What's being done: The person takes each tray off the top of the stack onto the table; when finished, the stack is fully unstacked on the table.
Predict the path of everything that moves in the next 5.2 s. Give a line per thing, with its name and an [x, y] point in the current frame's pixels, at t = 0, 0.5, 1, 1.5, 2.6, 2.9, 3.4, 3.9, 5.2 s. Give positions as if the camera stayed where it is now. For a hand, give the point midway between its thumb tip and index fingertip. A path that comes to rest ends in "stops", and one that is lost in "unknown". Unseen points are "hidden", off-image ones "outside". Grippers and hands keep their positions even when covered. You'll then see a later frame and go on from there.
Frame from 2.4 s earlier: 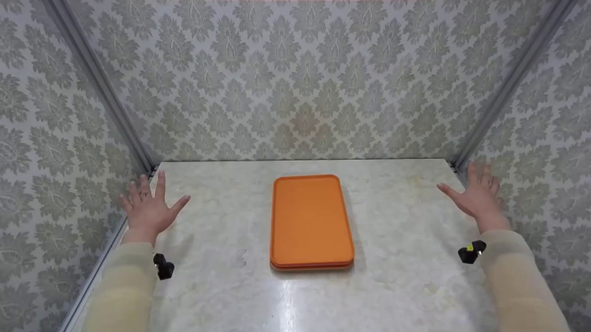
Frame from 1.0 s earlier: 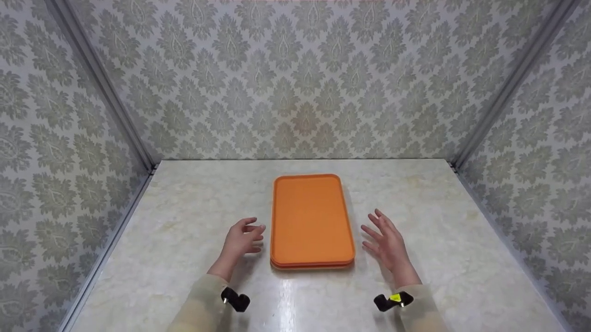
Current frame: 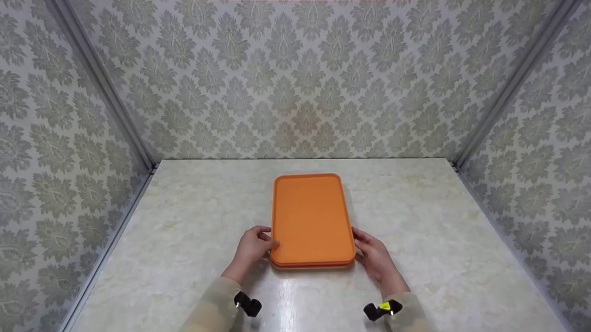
orange tray: [312, 219] [312, 218] [310, 218] [306, 216] [292, 215] [277, 208] [235, 207] [194, 215] [170, 220]
left hand: [270, 234] [269, 235] [267, 232] [264, 229] [247, 232] [230, 228] [190, 227] [144, 237] [119, 250]

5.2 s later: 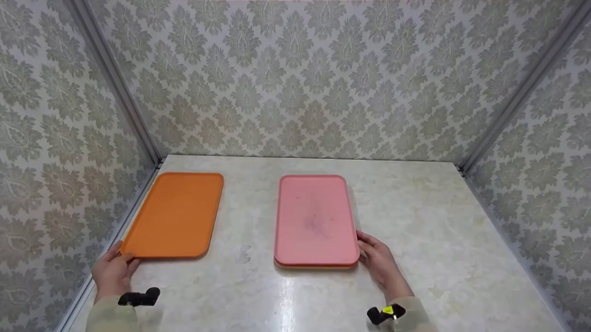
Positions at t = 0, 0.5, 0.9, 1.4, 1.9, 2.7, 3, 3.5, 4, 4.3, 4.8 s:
left hand: [124, 243] [120, 242] [118, 242] [115, 242] [131, 221] [246, 222] [265, 229] [274, 235] [272, 234] [272, 228] [271, 226]

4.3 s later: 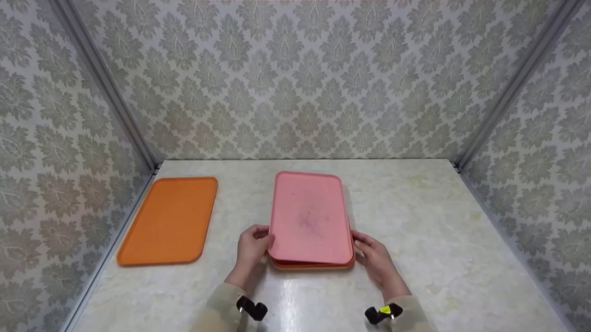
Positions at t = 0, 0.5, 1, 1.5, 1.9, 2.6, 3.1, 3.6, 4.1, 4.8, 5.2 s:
pink tray: [309, 217] [309, 216] [306, 212] [277, 203] [245, 204] [228, 220] [231, 219] [237, 219] [241, 219] [246, 220] [245, 222]
left hand: [268, 230] [267, 228] [262, 224] [231, 220] [200, 220] [184, 230] [188, 230] [195, 229] [197, 228] [202, 230] [205, 231]
right hand: [347, 233] [347, 233] [347, 233] [348, 234] [348, 234] [347, 234] [348, 233] [352, 232] [354, 233] [359, 233] [359, 233]

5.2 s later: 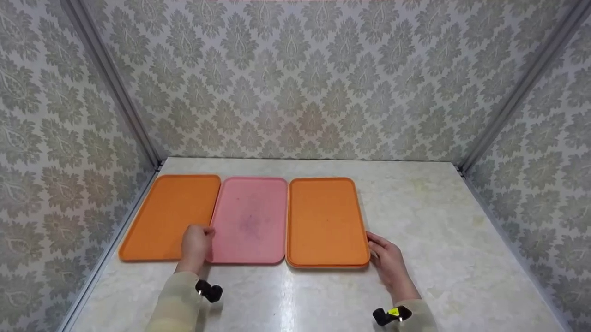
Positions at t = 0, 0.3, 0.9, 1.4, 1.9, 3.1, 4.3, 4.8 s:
left hand: [208, 229] [225, 224] [274, 238] [279, 238] [279, 238] [285, 247] stops

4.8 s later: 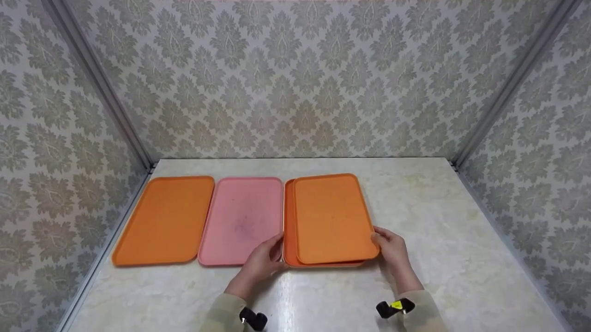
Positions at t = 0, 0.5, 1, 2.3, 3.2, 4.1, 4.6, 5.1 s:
orange tray: [333, 219] [346, 219] [366, 214] [399, 218] [394, 221] stops
right hand: [367, 228] [380, 229] [402, 227] [432, 228] [430, 232] [420, 219] [386, 221] [365, 227]

